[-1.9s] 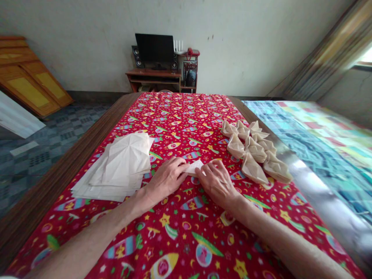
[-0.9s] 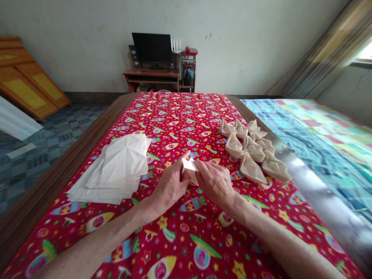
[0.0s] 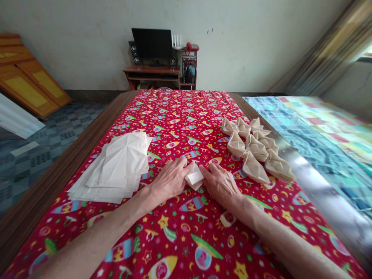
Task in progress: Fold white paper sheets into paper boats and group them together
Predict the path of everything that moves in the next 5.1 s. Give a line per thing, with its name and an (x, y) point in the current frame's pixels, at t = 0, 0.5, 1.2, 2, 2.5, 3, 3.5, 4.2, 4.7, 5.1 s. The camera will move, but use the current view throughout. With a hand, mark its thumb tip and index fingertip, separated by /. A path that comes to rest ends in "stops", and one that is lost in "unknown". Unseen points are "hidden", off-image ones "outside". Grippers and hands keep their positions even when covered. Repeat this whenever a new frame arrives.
small folded white paper: (195, 177) (194, 176) (194, 177) (194, 177) (194, 177) (196, 176) (196, 177) (193, 177) (195, 176) (199, 170)
left hand: (187, 175)/(195, 166) (189, 179)/(192, 177) (187, 180)/(187, 182) (185, 174)/(180, 177) (186, 172)/(181, 175) (186, 183)/(196, 174) (178, 183)/(194, 175) (182, 174)/(183, 174) (192, 166)/(189, 174) (193, 169)/(189, 151)
right hand: (204, 174)/(202, 172) (205, 176)/(201, 175) (203, 181)/(199, 181) (203, 173)/(206, 177) (203, 173)/(206, 175) (202, 172)/(206, 175) (206, 173)/(211, 175) (202, 178)/(196, 177) (194, 180)/(196, 176) (208, 163)/(208, 172)

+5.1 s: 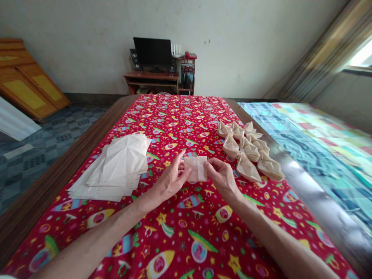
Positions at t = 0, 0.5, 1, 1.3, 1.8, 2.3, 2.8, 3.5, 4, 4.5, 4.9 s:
small folded white paper: (196, 169) (190, 175) (190, 179) (189, 179) (188, 178) (188, 174) (187, 174) (189, 174) (191, 173) (188, 173) (187, 174)
left hand: (190, 168)/(187, 151) (186, 170)/(185, 152) (185, 176)/(189, 176) (179, 193)/(191, 191) (180, 187)/(185, 184) (181, 181)/(181, 183) (179, 176)/(176, 181) (181, 176)/(188, 168) (186, 193)/(194, 176) (182, 192)/(191, 176) (174, 186)/(181, 176)
right hand: (204, 162)/(204, 171) (199, 172)/(205, 182) (197, 178)/(195, 179) (198, 179)/(194, 180) (197, 187)/(193, 182) (196, 177)/(195, 181) (196, 174)/(197, 178) (196, 173)/(198, 177) (196, 171)/(198, 176) (201, 189)/(189, 177) (202, 187)/(195, 179)

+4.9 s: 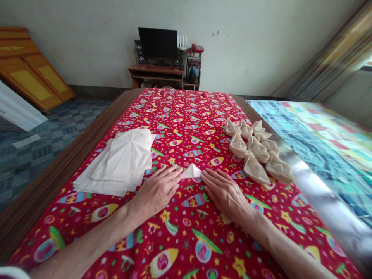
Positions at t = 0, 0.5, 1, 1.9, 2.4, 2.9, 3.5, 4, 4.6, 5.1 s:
small folded white paper: (192, 172) (191, 170) (190, 167) (195, 174) (197, 177) (196, 177) (196, 178) (196, 177) (192, 172) (199, 179)
left hand: (178, 184)/(186, 174) (186, 176)/(192, 168) (192, 171)/(196, 159) (191, 171)/(197, 165) (193, 176)/(195, 175) (191, 181)/(190, 185) (193, 175)/(188, 178) (187, 175)/(183, 177) (187, 169)/(188, 171) (198, 177)/(198, 178)
right hand: (207, 187)/(199, 178) (195, 175)/(196, 172) (197, 172)/(196, 173) (201, 171)/(199, 172) (205, 176)/(201, 172) (206, 180)/(201, 181) (201, 175)/(205, 179) (203, 177)/(205, 179) (195, 181)/(198, 182) (206, 178)/(204, 181)

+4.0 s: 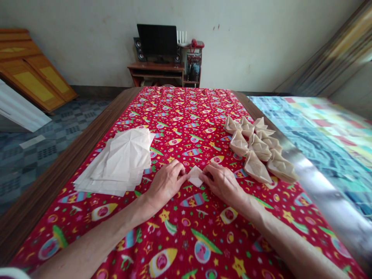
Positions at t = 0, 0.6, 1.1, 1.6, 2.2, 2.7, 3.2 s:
left hand: (187, 175)/(183, 176) (186, 168)/(187, 170) (197, 176)/(198, 177) (192, 178)/(192, 180) (196, 172)/(188, 176) (188, 174)/(182, 175) (192, 168)/(191, 171)
right hand: (203, 176)/(204, 178) (195, 181)/(198, 181) (205, 177)/(203, 180) (205, 179)/(203, 182) (200, 174)/(205, 178) (202, 176)/(207, 178) (205, 177)/(204, 181)

